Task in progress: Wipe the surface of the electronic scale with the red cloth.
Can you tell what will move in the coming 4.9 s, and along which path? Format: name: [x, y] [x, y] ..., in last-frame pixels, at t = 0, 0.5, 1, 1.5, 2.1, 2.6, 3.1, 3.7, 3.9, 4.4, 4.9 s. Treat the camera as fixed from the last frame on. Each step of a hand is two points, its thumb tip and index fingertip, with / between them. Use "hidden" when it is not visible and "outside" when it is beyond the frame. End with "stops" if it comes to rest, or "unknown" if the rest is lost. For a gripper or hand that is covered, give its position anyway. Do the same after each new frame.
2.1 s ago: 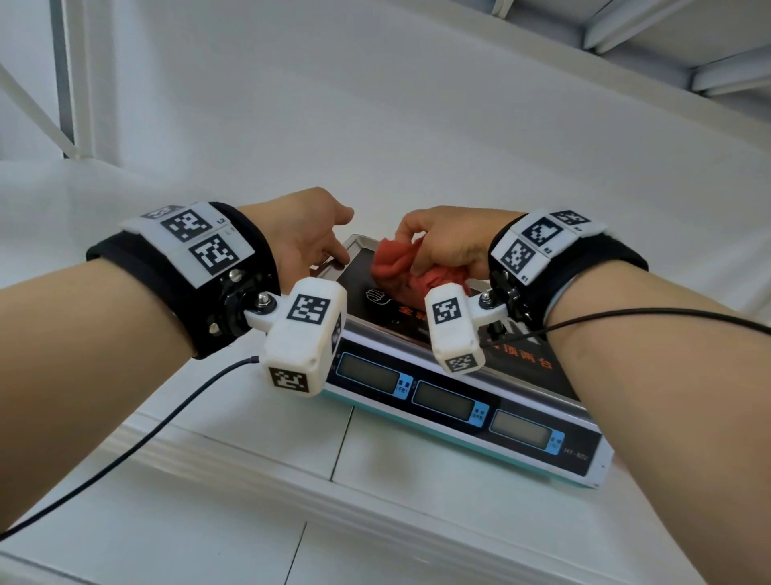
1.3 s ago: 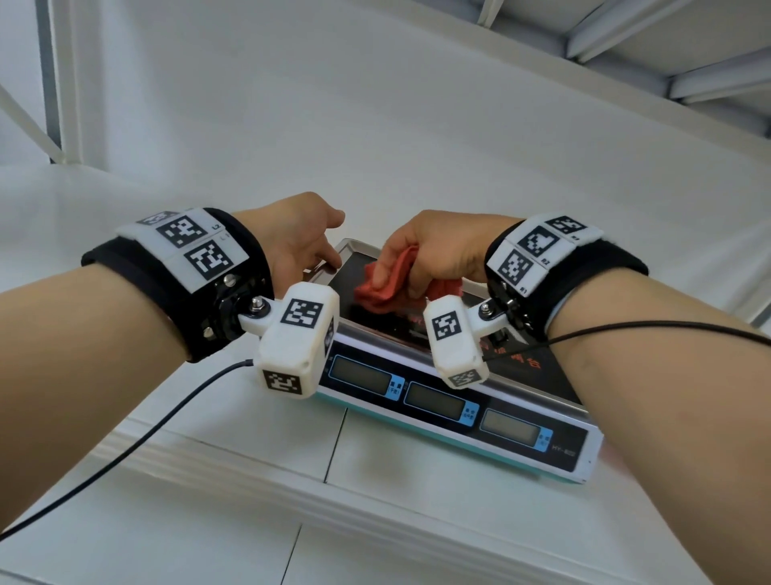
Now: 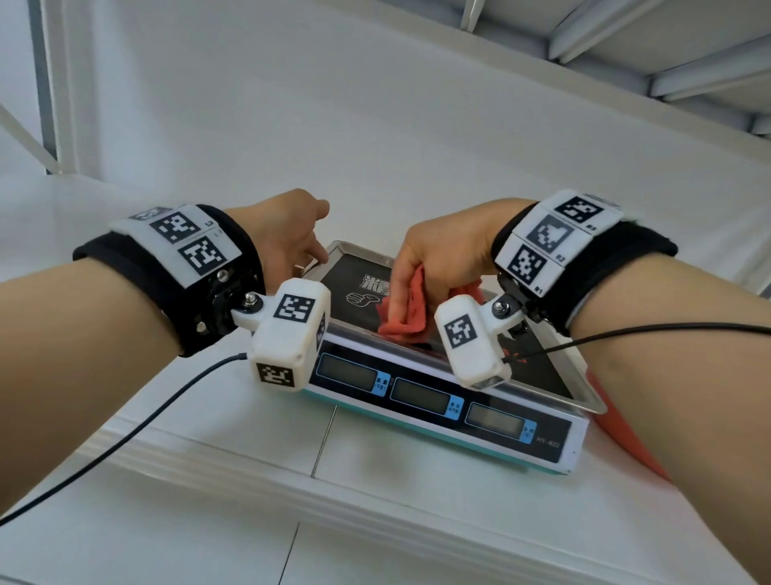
red cloth: [412, 306] [412, 307] [439, 311] [473, 317] [508, 334] [529, 320] [478, 327] [483, 330] [532, 330] [453, 324] [444, 324]
left hand: [327, 210]/[324, 268] [385, 209]/[376, 265] [406, 216]/[390, 270] [424, 224]/[405, 277] [436, 230]/[416, 281] [446, 231]/[424, 284] [447, 238]/[426, 289] [441, 236]/[421, 288] [424, 228]/[405, 281] [410, 225]/[394, 279] [384, 214]/[372, 271]
right hand: [435, 307]/[396, 320] [440, 320]/[391, 320] [464, 333]/[419, 326] [489, 336]/[458, 332] [505, 350]/[498, 341] [531, 339]/[509, 329] [491, 350]/[458, 337] [494, 344]/[469, 338] [520, 342]/[505, 334] [462, 341]/[431, 331] [440, 324]/[410, 324]

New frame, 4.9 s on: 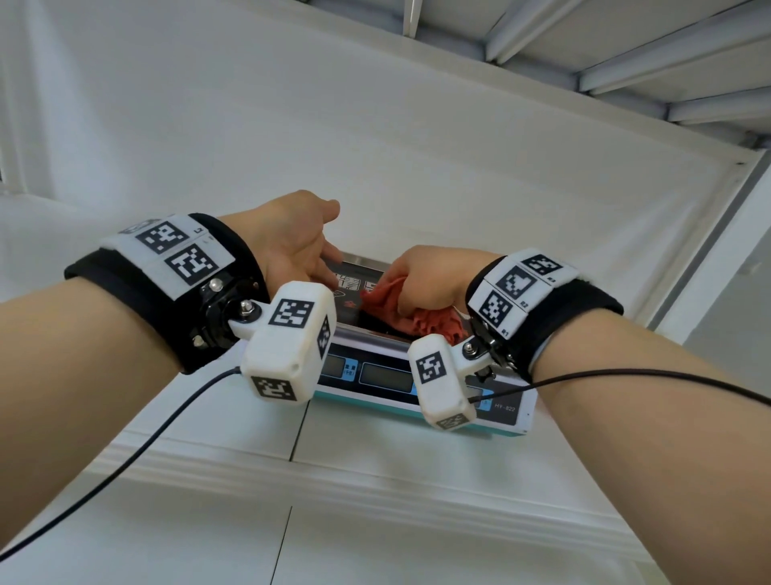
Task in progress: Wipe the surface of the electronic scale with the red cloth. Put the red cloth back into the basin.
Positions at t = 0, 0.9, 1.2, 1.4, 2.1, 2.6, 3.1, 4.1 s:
red cloth: [405, 310] [370, 307] [392, 317] [407, 322] [430, 331] [439, 337] [436, 334] [459, 251]
left hand: [340, 212]/[336, 267] [339, 217]/[354, 282] [342, 214]/[337, 269] [343, 217]/[337, 270] [380, 228]/[382, 284] [392, 234]/[381, 284] [386, 237]/[378, 285] [431, 276]/[446, 277]
right hand: [401, 310]/[373, 312] [372, 308]/[322, 300] [381, 324]/[331, 319] [392, 330]/[359, 330] [388, 346]/[374, 329] [403, 354]/[390, 331] [406, 356]/[390, 332] [446, 224]/[445, 197]

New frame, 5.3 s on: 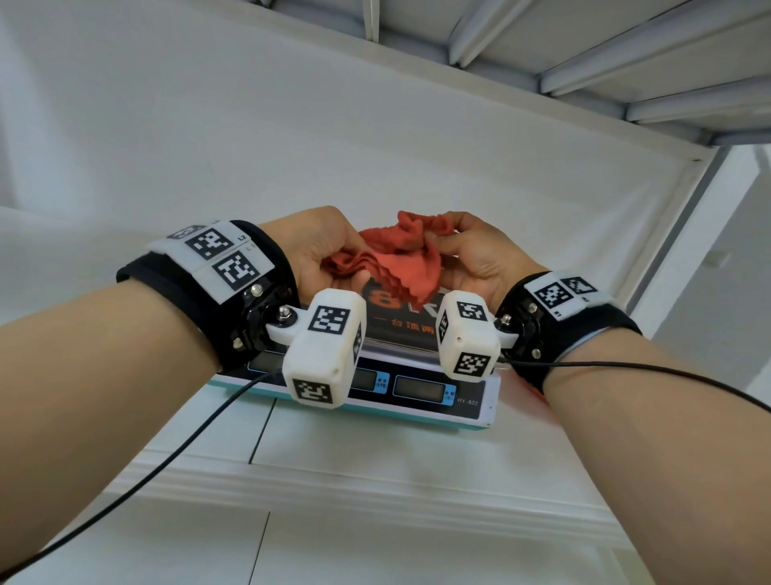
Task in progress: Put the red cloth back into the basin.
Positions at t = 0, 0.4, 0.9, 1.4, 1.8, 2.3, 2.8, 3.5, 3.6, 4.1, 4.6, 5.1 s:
red cloth: [398, 255] [391, 258] [388, 263] [380, 257] [399, 267] [447, 275] [446, 288] [414, 270] [436, 277] [343, 270] [318, 268] [303, 255]
left hand: [368, 264]/[372, 268] [370, 238]/[381, 252] [378, 256]/[385, 260] [377, 260]/[387, 252] [382, 236]/[394, 258] [333, 215]/[334, 252] [285, 201]/[298, 242] [280, 208]/[284, 248] [280, 207]/[284, 247] [273, 202]/[275, 241] [266, 200]/[270, 236] [259, 196]/[267, 242]
right hand: [421, 241]/[431, 223] [412, 260]/[402, 239] [408, 267]/[399, 232] [375, 258]/[387, 242] [396, 265]/[394, 245] [457, 280]/[439, 269] [445, 290]/[444, 288] [414, 274]/[416, 273] [439, 279]/[443, 280] [342, 269]/[353, 267] [318, 266]/[323, 266] [296, 255]/[303, 257]

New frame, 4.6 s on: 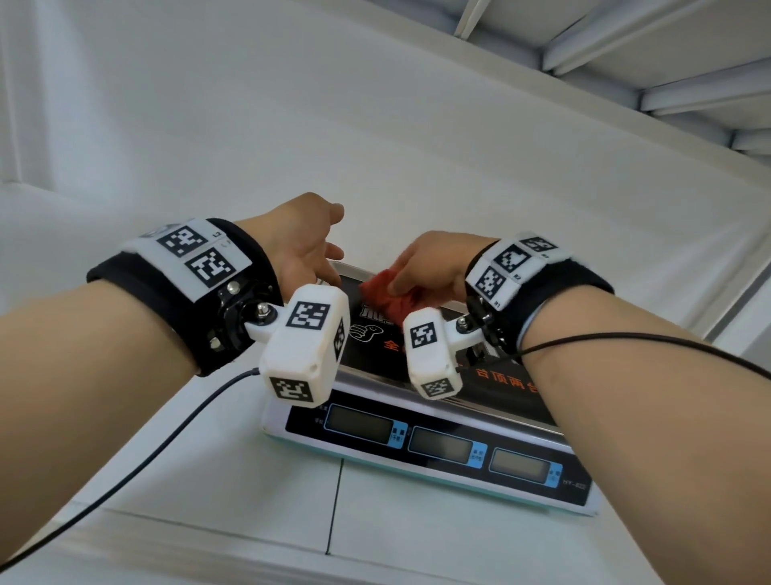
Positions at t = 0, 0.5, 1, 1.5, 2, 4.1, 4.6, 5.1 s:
red cloth: [388, 296] [370, 277] [352, 283] [356, 274] [350, 301] [340, 311] [361, 336] [394, 321]
left hand: [346, 218]/[338, 255] [340, 214]/[335, 263] [340, 205]/[339, 261] [325, 219]/[317, 276] [321, 210]/[315, 277] [305, 304]/[314, 308] [293, 298]/[306, 317] [305, 281]/[324, 277]
right hand: [391, 294]/[392, 292] [364, 278]/[368, 279] [367, 283]/[347, 282] [348, 279]/[345, 278] [364, 299]/[328, 297] [351, 312]/[324, 307] [365, 326]/[314, 333] [412, 317]/[364, 322]

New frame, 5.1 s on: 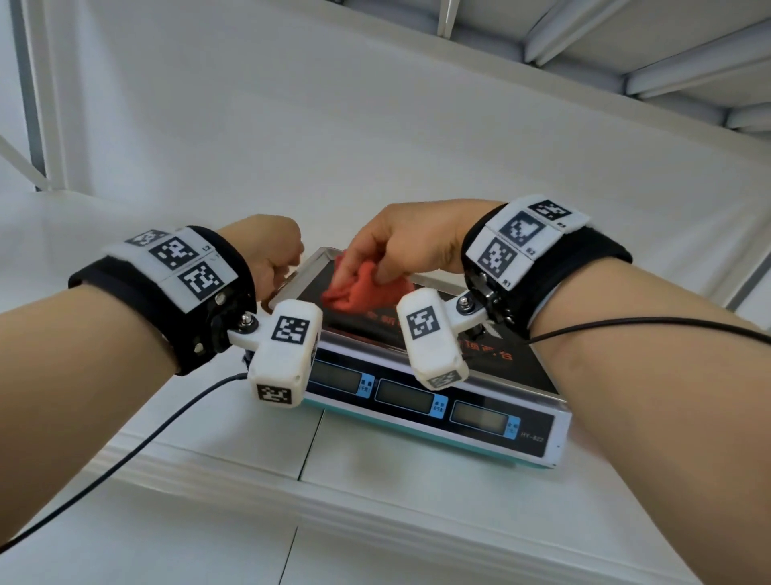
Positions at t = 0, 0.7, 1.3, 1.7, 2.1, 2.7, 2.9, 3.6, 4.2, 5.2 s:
red cloth: [364, 288] [412, 316] [420, 326] [449, 307] [482, 314] [501, 315] [499, 320] [519, 353] [548, 357] [484, 339]
left hand: [291, 257]/[309, 254] [352, 220]/[355, 267] [369, 226]/[361, 266] [388, 233]/[376, 280] [416, 232]/[398, 276] [432, 245]/[410, 285] [420, 246]/[402, 290] [422, 248]/[404, 291] [418, 253]/[402, 291] [420, 237]/[405, 282]
right hand: [381, 285]/[337, 289] [441, 317]/[402, 322] [446, 318]/[406, 321] [466, 306]/[437, 306] [494, 312]/[464, 309] [527, 317]/[488, 308] [522, 321]/[481, 314] [514, 354]/[503, 341] [517, 356]/[525, 355] [472, 335]/[461, 341]

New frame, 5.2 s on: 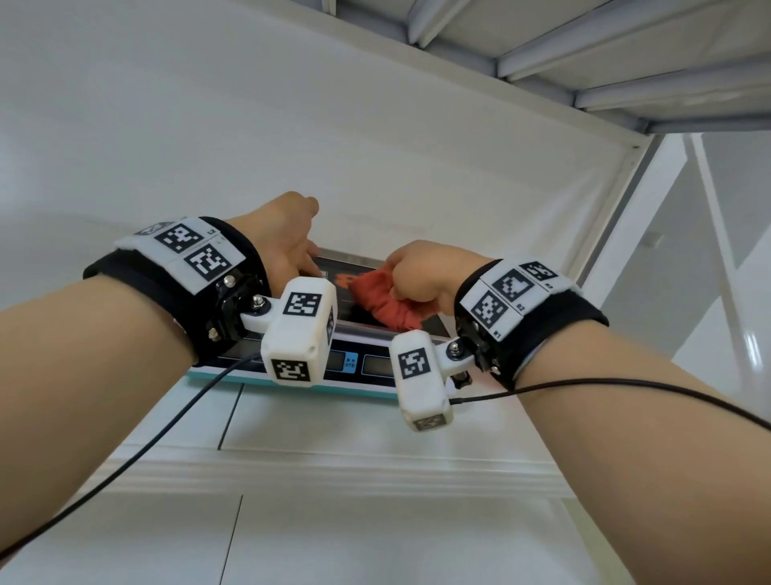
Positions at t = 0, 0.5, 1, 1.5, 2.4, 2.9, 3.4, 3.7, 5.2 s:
red cloth: [385, 298] [382, 291] [339, 285] [279, 278] [388, 304] [407, 292] [438, 314] [447, 316] hidden
left hand: [318, 209]/[313, 255] [270, 195]/[267, 249] [252, 189]/[263, 252] [237, 161]/[270, 217] [306, 195]/[311, 246] [343, 203]/[358, 263] [356, 219]/[360, 276] [363, 224]/[361, 275] [395, 232]/[381, 272]
right hand: [374, 296]/[366, 302] [364, 289]/[365, 294] [308, 286]/[315, 286] [272, 267]/[229, 267] [411, 295]/[375, 314] [424, 291]/[390, 295] [447, 298]/[423, 320] [449, 315]/[424, 322] unknown

